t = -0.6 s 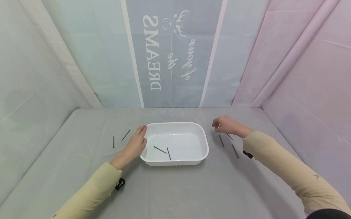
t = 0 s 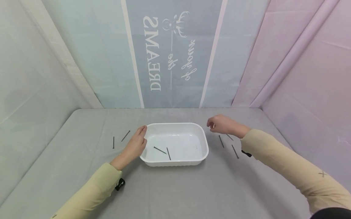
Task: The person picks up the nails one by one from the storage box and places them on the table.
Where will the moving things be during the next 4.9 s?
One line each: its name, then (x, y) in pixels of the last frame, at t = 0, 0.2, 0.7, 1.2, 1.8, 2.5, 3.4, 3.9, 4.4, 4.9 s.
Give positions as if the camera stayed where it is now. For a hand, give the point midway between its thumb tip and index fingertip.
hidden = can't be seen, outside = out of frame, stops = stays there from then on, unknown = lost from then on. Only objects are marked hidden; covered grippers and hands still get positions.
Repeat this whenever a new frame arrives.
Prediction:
right hand: (213, 129) (211, 129) (206, 130) (200, 133) (191, 136) (181, 138) (168, 144) (162, 146) (161, 149) (161, 150)

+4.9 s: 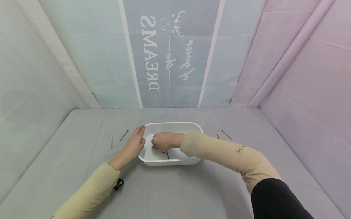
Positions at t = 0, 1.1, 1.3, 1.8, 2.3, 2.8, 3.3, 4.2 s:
dark metal nail: (158, 150) (157, 149) (157, 148) (158, 143) (161, 142) (164, 141) (170, 140) (176, 137)
right hand: (159, 150) (160, 150) (161, 149) (161, 145) (163, 144) (166, 142) (173, 141) (179, 138)

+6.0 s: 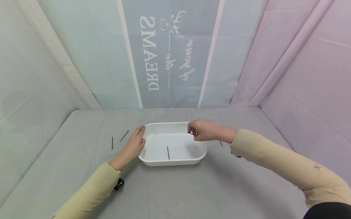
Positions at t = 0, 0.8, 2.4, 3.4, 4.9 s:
dark metal nail: (192, 134) (199, 136) (216, 137) (228, 140) (244, 143)
right hand: (195, 136) (204, 137) (220, 139) (231, 142) (247, 144)

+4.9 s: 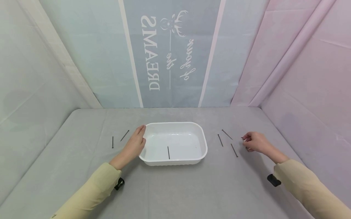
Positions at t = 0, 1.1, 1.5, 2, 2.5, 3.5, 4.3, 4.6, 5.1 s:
right hand: (248, 144) (251, 148) (250, 145) (242, 140) (233, 137) (219, 132) (206, 134) (202, 135) (196, 136)

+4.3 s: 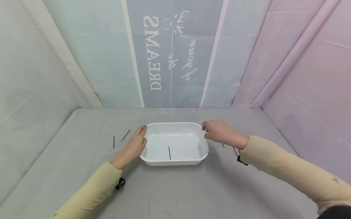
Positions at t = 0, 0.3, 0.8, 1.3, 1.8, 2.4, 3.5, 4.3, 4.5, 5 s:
right hand: (208, 134) (203, 135) (197, 137) (191, 138) (184, 141) (175, 147) (171, 155) (172, 158) stops

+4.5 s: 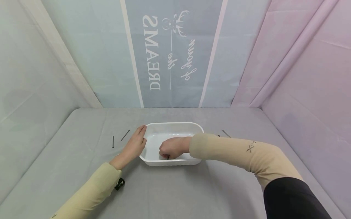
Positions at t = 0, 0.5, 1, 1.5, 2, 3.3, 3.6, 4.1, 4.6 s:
dark metal nail: (169, 156) (169, 155) (170, 150) (173, 148) (181, 144) (194, 136) (198, 133) (206, 129) (214, 125)
right hand: (171, 158) (173, 156) (175, 151) (177, 149) (184, 146) (198, 137) (202, 134) (210, 131) (218, 127)

